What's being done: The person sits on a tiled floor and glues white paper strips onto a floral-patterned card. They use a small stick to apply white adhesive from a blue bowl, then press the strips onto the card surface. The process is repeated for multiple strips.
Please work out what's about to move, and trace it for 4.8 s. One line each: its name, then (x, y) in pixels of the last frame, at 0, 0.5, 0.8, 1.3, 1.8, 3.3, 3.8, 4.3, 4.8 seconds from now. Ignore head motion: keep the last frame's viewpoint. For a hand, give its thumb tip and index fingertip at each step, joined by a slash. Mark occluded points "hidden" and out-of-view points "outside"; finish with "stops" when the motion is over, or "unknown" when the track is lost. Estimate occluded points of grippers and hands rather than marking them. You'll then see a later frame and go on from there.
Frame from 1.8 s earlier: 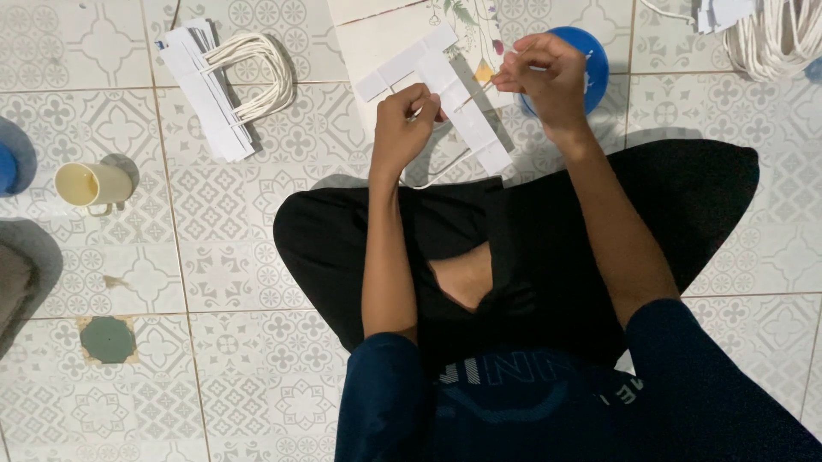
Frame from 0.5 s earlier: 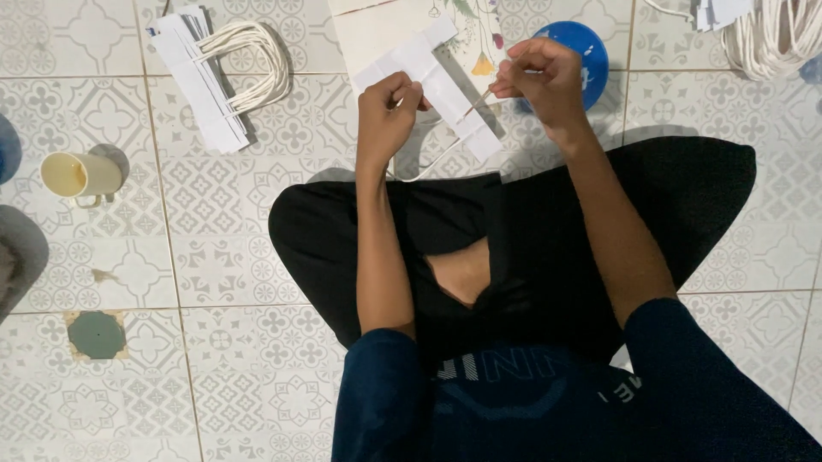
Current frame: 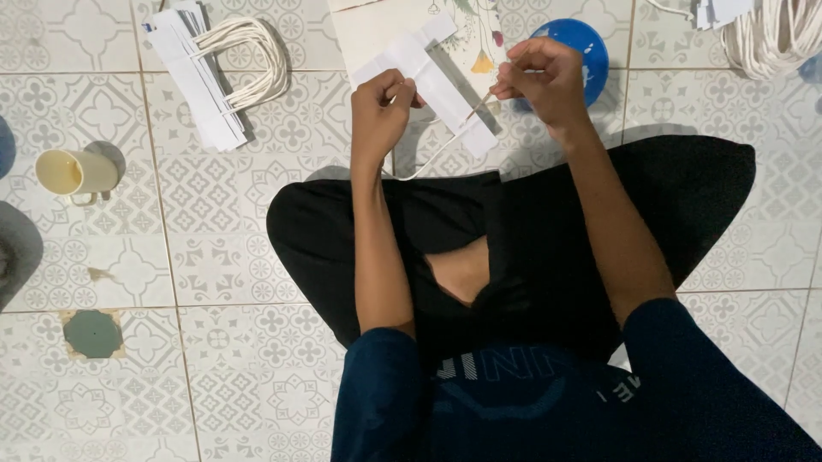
right hand: (500, 72)/(508, 57) (499, 75)/(507, 62) (500, 79)/(505, 64) (500, 78)/(506, 58) (507, 75)/(511, 58) (509, 68)/(515, 57) (513, 58)/(519, 51) (512, 67)/(518, 57) (511, 59)/(516, 51)

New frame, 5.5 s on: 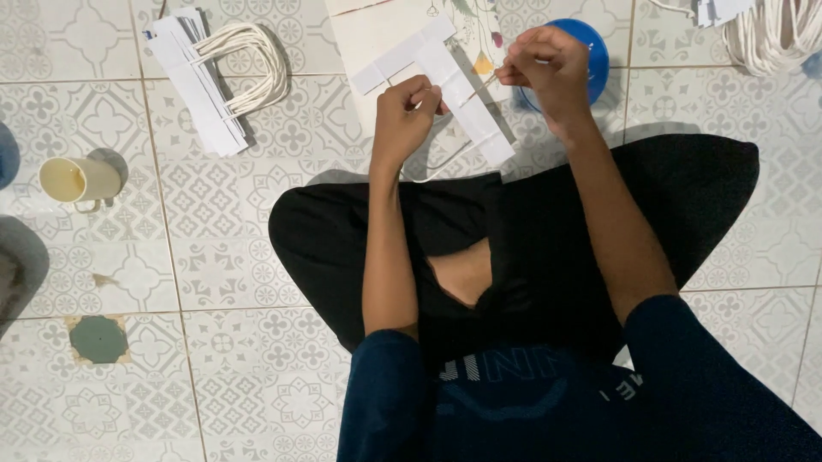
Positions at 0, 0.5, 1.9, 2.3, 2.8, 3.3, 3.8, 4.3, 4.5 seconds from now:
white paper strip with cord handle: (467, 105) (480, 110) (673, 44) (677, 49) (663, 51) (645, 48) (582, 29) (442, 144) (437, 120)
thin glue stick: (479, 90) (487, 68) (600, 68) stops
cream floral paper bag: (411, 24) (411, 24) (411, 24) (416, 28) (413, 31) (418, 14) (409, 5) (391, 19) (385, 23)
left hand: (434, 96)/(434, 117) (450, 101)/(453, 118) (408, 133)/(411, 96) (419, 126)/(415, 91) (393, 126)/(406, 99) (426, 108)/(437, 95) (433, 89)/(431, 87) (404, 78)/(405, 80) (402, 81)/(406, 78)
right hand: (509, 53)/(515, 49) (524, 39)/(529, 31) (701, 10)/(681, 2) (702, 9)/(681, 2) (686, 8)/(674, 1) (651, 19)/(642, 11) (583, 103)/(575, 96) (465, 194)/(460, 199) (448, 165)/(475, 179)

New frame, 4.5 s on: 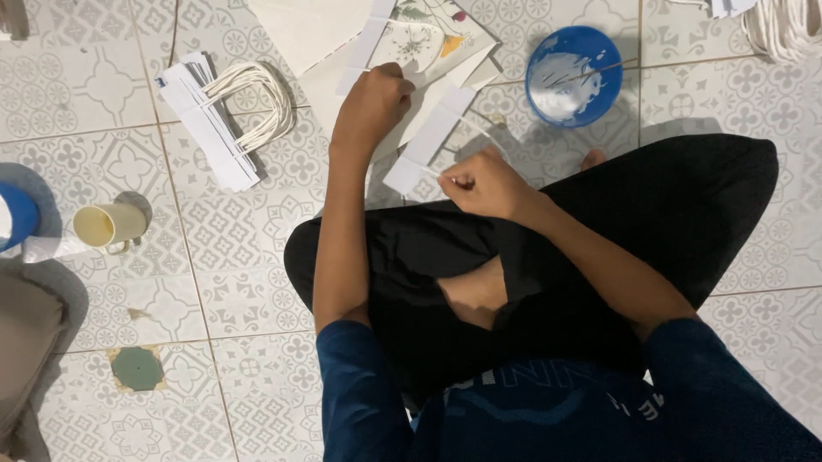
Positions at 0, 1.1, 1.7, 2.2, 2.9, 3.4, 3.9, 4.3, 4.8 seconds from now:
white paper strip with cord handle: (430, 140) (438, 112) (439, 114) (442, 118) (445, 118) (446, 119) (446, 138) (436, 157) (461, 157)
cream floral paper bag: (378, 49) (382, 55) (384, 57) (387, 61) (391, 64) (392, 64) (393, 65) (382, 50) (382, 50)
left hand: (398, 102)/(402, 99) (416, 109)/(418, 105) (419, 112)/(422, 106) (429, 114)/(424, 104) (431, 113)/(425, 106) (431, 113)/(426, 105) (449, 126)/(432, 113) (395, 160)/(390, 114) (386, 152)/(380, 109)
right hand: (444, 183)/(471, 195) (422, 149)/(436, 164) (421, 151)/(435, 164) (469, 122)/(472, 119) (474, 126)/(474, 126) (473, 125)/(475, 126) (474, 123)/(474, 124) (469, 123)/(469, 122) (441, 118)/(446, 80)

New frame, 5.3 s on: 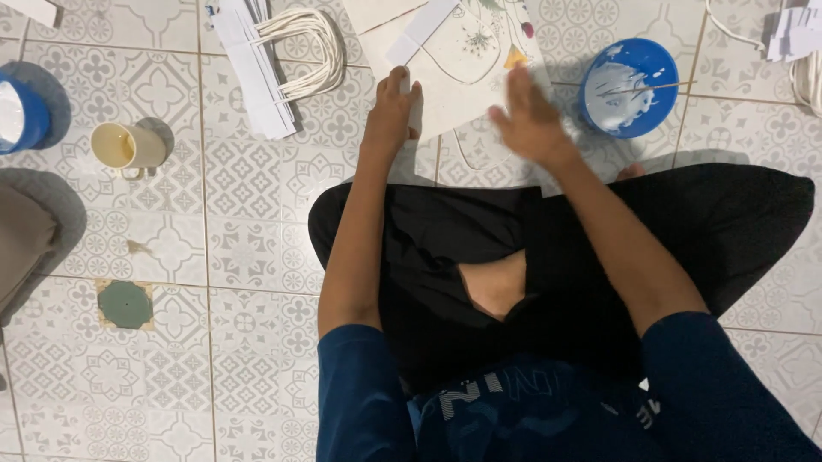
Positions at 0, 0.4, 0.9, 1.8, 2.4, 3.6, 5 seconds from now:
white paper strip with cord handle: (421, 28) (421, 28) (442, 16) (560, 99) (582, 109) (632, 102) (633, 99)
thin glue stick: (650, 87) (650, 87) (650, 87) (663, 71) (608, 84) (573, 80) (573, 82)
left hand: (407, 134)/(421, 87) (413, 128)/(420, 84) (425, 57)/(406, 57) (460, 110)/(459, 93) (491, 106)/(490, 107) (536, 112)/(537, 99) (538, 109)/(537, 92)
right hand: (489, 112)/(508, 73) (414, 150)/(422, 114) (541, 135)/(532, 123) (694, 50)/(703, 46) (629, 67)/(636, 57) (620, 64)/(626, 52) (618, 65)/(624, 50)

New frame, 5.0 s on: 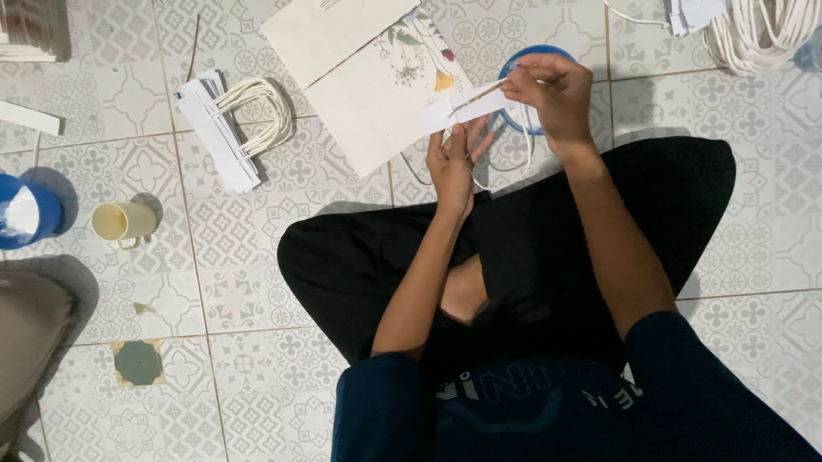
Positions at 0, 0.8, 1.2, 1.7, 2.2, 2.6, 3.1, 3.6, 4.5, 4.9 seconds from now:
white paper strip with cord handle: (469, 105) (471, 105) (473, 101) (475, 100) (478, 97) (478, 97) (416, 91) (434, 95) (467, 94) (472, 96)
thin glue stick: (479, 98) (489, 92) (493, 93) (502, 89) (513, 83) (525, 78) (587, 65) (561, 86) (521, 82) (519, 81)
left hand: (459, 127)/(460, 112) (455, 128)/(458, 115) (453, 127)/(456, 116) (450, 129)/(452, 116) (449, 129)/(452, 117) (447, 131)/(450, 121) (388, 130)/(396, 128) (407, 129)/(412, 124) (437, 126)/(441, 116) (441, 126)/(445, 115)
right hand: (514, 75)/(518, 62) (526, 71)/(532, 57) (530, 72)/(536, 56) (540, 70)/(545, 51) (556, 67)/(559, 45) (564, 63)/(571, 38) (648, 40)/(634, 32) (588, 70)/(589, 58) (564, 66)/(570, 44) (558, 66)/(566, 42)

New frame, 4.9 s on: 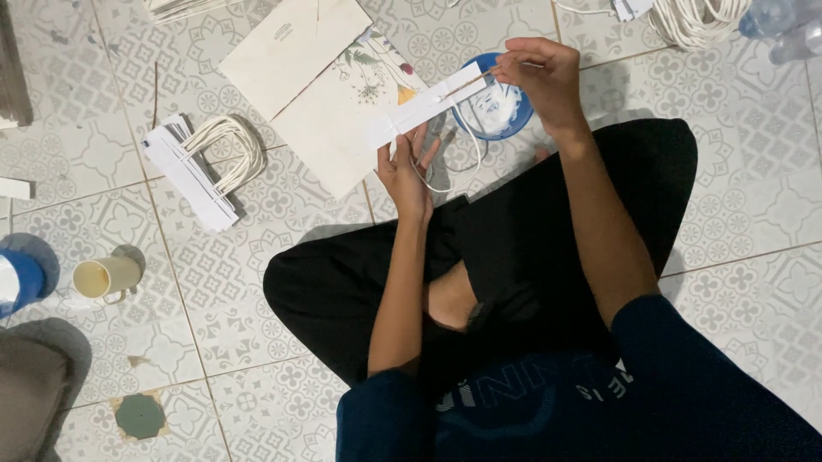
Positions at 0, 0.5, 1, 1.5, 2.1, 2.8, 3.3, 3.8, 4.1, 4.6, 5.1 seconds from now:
white paper strip with cord handle: (426, 105) (427, 104) (425, 105) (426, 106) (414, 133) (423, 156) (422, 156) (418, 153) (414, 151) (406, 149) (412, 152)
thin glue stick: (467, 86) (472, 81) (481, 75) (487, 71) (470, 82) (431, 109) (429, 113) (427, 116) (426, 121) (430, 128) (427, 118)
left hand: (400, 139)/(403, 127) (401, 139)/(405, 130) (398, 141)/(404, 133) (398, 141)/(402, 132) (389, 137)/(392, 141) (394, 151)/(400, 150) (393, 149)/(398, 149) (388, 147)/(393, 144) (384, 147)/(388, 142) (376, 143)/(379, 143) (383, 148)/(386, 145)
right hand: (502, 66)/(506, 43) (506, 66)/(511, 41) (516, 66)/(520, 33) (521, 60)/(525, 31) (497, 61)/(499, 34) (454, 73)/(454, 55) (455, 78)/(454, 59) (454, 83)/(452, 63) (452, 87)/(449, 68) (450, 95)/(446, 75) (451, 86)/(452, 64)

